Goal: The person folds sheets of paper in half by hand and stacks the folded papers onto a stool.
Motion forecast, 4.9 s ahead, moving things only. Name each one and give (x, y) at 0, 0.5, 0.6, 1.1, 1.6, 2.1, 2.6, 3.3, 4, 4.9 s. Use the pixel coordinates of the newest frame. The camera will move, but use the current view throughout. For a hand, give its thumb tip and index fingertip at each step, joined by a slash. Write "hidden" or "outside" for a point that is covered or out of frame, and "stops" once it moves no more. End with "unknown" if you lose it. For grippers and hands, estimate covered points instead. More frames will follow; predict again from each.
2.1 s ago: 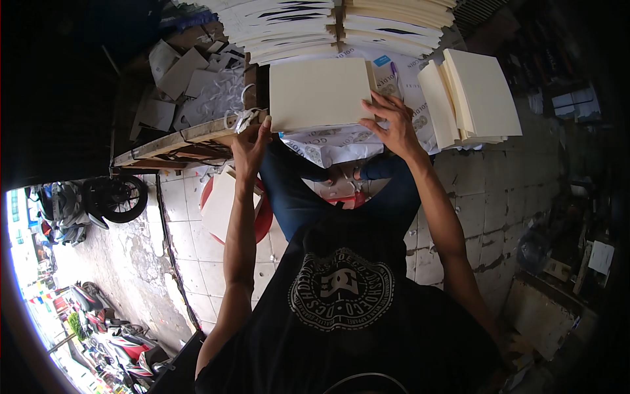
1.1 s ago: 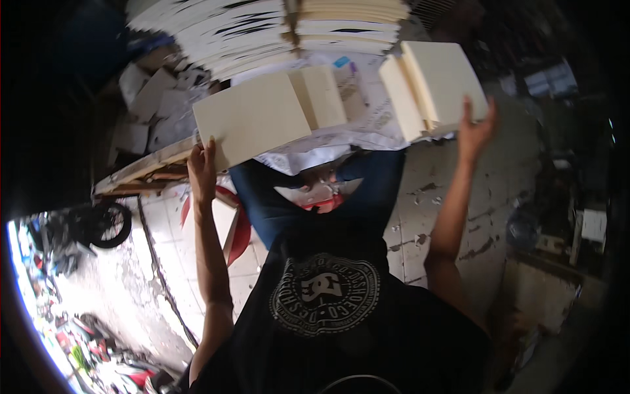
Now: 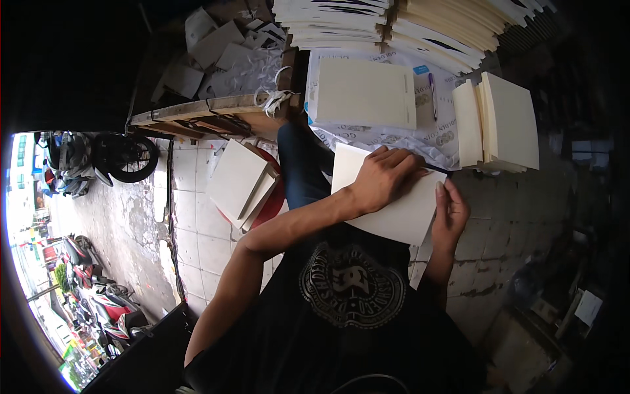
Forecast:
folded cream sheet: (386, 197) (369, 201) (393, 191) (423, 132) (377, 90) (374, 89) (372, 89) (369, 86) (369, 88) (366, 92)
left hand: (417, 177)/(419, 164) (381, 174)/(383, 167) (347, 141)/(347, 134) (285, 99)/(283, 101) (335, 137)/(325, 129) (333, 131)/(326, 125) (331, 131)/(326, 128) (331, 124)/(329, 135) (330, 124)/(328, 136) (324, 126)/(328, 136)
right hand: (439, 185)/(436, 176) (404, 185)/(407, 184) (433, 192)/(435, 189) (469, 152)/(474, 143) (424, 108)/(426, 106) (419, 107)/(421, 103) (416, 106)/(419, 103) (412, 105)/(417, 107) (412, 105)/(421, 108) (375, 146)/(409, 105)

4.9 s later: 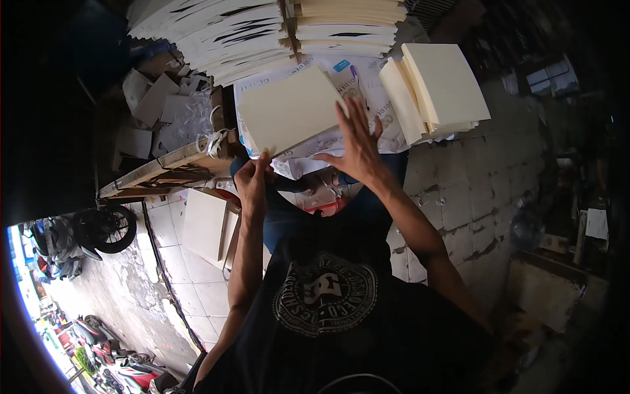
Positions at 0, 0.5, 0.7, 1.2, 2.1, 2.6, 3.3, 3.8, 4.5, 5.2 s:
cream paper booklet: (292, 114) (255, 88) (276, 113) (283, 113) (283, 113) (283, 113) (283, 113) (283, 113) hidden hidden
folded cream sheet: (447, 84) (447, 84) (442, 81) (485, 79) (308, 210) (316, 214) (414, 134) (303, 88) (276, 102) (278, 108)
left hand: (262, 154)/(270, 162) (245, 151)/(253, 150) (239, 145)/(243, 153) (218, 163)/(209, 149) (331, 188)/(329, 172) (328, 186)/(324, 170) (175, 128)/(162, 127) (241, 123)/(241, 112) (242, 137)/(239, 141) (246, 136)/(242, 141)
right hand: (315, 158)/(334, 107) (337, 74)/(352, 60) (451, 89)/(475, 88) (514, 114)/(510, 112) (336, 186)/(334, 180) (337, 185)/(331, 175) (479, 179)/(467, 170) (351, 110)/(349, 96) (326, 112)/(335, 112) (324, 117)/(332, 116)

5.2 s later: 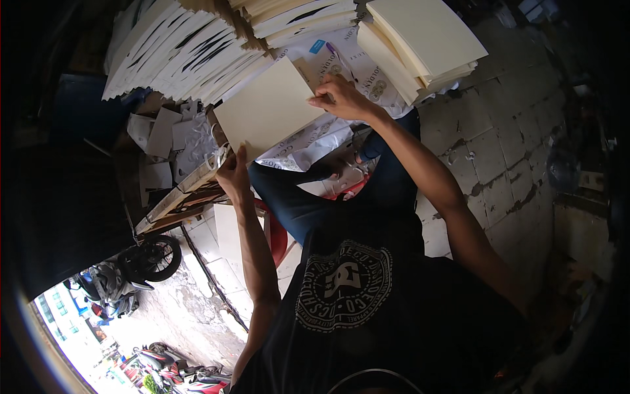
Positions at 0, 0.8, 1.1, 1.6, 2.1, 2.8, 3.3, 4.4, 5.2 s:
cream paper booklet: hidden hidden hidden hidden hidden hidden (271, 111) (190, 152) (214, 236)
folded cream sheet: (268, 109) (271, 108) (270, 109) (270, 111) (269, 111) (270, 110) (271, 108) (192, 151) hidden
left hand: (243, 146)/(243, 151) (241, 145)/(243, 151) (243, 145)/(242, 152) (236, 158)/(234, 160) (250, 164)/(242, 163) (239, 158)/(251, 166) (244, 154)/(257, 167) (186, 178)/(182, 173) (212, 344)/(187, 246)
right hand: (312, 105)/(320, 101) (313, 104)/(320, 100) (317, 119)/(312, 106) (318, 121)/(314, 106) (318, 122)/(314, 107) (318, 122)/(313, 105) (273, 173)/(261, 143) (361, 158)/(357, 141) (470, 41)/(487, 46)

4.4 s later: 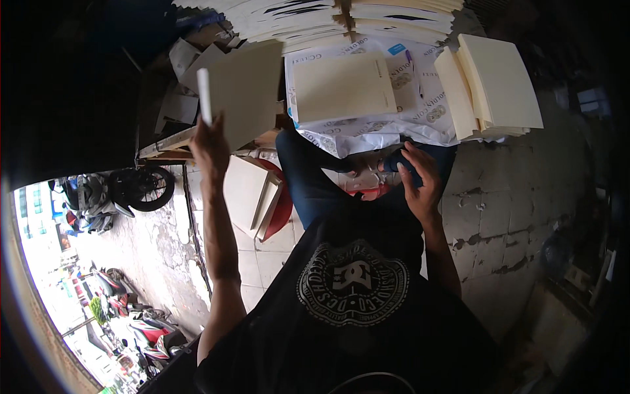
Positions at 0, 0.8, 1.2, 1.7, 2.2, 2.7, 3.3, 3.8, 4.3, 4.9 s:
cream paper booklet: (240, 94) (239, 193) stops
folded cream sheet: (501, 83) (502, 84) (522, 82) (349, 196) (364, 187) (466, 96) (356, 80) (350, 83) stops
left hand: (224, 118)/(220, 112) (205, 306)/(223, 188) (256, 358)/(324, 338) (374, 172)/(373, 157) (370, 168)/(368, 163) (259, 98)/(251, 97) (316, 137)/(307, 131) (315, 134)/(309, 130) (314, 132)/(308, 130) (314, 126)/(312, 134)
right hand: (402, 167)/(406, 151) (531, 108)/(542, 118) (559, 124)/(555, 117) (387, 177)/(382, 164) (394, 167)/(395, 161) (515, 161)/(529, 142) (401, 91)/(401, 86) (396, 92)/(395, 88) (391, 88)/(391, 85) (390, 88)/(391, 85)

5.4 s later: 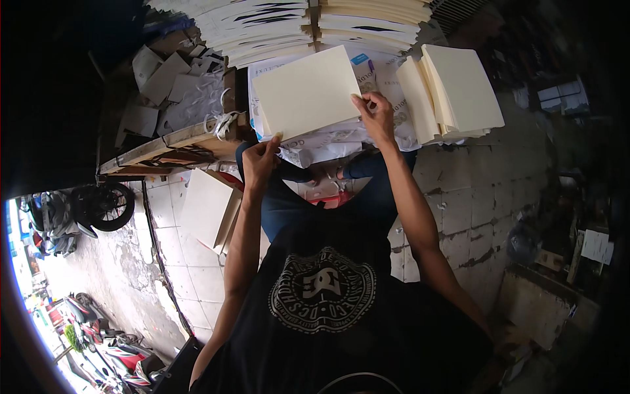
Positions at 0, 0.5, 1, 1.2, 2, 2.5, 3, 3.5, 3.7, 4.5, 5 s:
folded cream sheet: (465, 89) (465, 89) (465, 89) (465, 89) (459, 87) (500, 97) (324, 193) (331, 173) (398, 142) (301, 95) (302, 99)
left hand: (277, 136)/(279, 149) (277, 138)/(278, 149) (277, 138)/(278, 149) (276, 139)/(278, 154) (253, 129)/(255, 128) (260, 139)/(242, 117) (338, 181)/(346, 165) (319, 164)/(321, 157) (197, 104)/(182, 97) (264, 121)/(254, 139) (268, 123)/(254, 140)
right hand: (353, 98)/(361, 100) (355, 101)/(366, 92) (335, 146)/(360, 109) (317, 151)/(334, 102) (488, 108)/(506, 114) (531, 120)/(531, 115) (360, 181)/(358, 170) (364, 165)/(365, 160) (471, 182)/(469, 166) (347, 106)/(351, 104) (346, 110)/(348, 107)

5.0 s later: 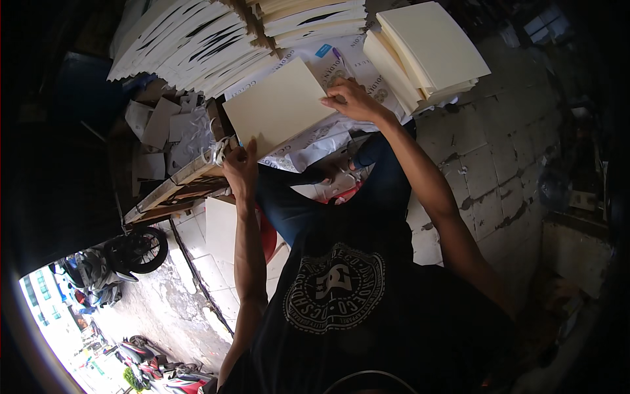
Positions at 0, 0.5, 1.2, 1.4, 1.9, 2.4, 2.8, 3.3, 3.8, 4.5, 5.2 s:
cream paper booklet: hidden hidden hidden hidden hidden (279, 114) (283, 113) (252, 104) (219, 230) (210, 232) (210, 232)
folded cream sheet: (279, 108) (280, 109) (279, 109) (280, 109) (282, 109) (279, 110) (282, 110) (252, 102) hidden hidden hidden
folded cream sheet: (433, 46) (433, 46) (433, 46) (433, 46) (433, 46) (433, 46) (433, 46) (426, 45) (444, 37) (343, 191) (332, 182)
left hand: (253, 140)/(247, 159) (254, 141)/(248, 160) (255, 140)/(249, 156) (253, 143)/(249, 155) (264, 162)/(253, 162) (258, 153)/(268, 164) (257, 150)/(235, 151) (234, 130)/(229, 123) (238, 238)/(229, 232) (346, 163)/(345, 145) (335, 174)/(330, 168)
right hand: (324, 104)/(326, 101) (324, 105)/(327, 101) (325, 105)/(334, 102) (326, 107)/(335, 104) (329, 105)/(338, 101) (286, 145)/(279, 116) (352, 134)/(364, 102) (454, 60)/(473, 48) (479, 59)/(488, 62) (375, 153)/(366, 148) (358, 161)/(361, 157)

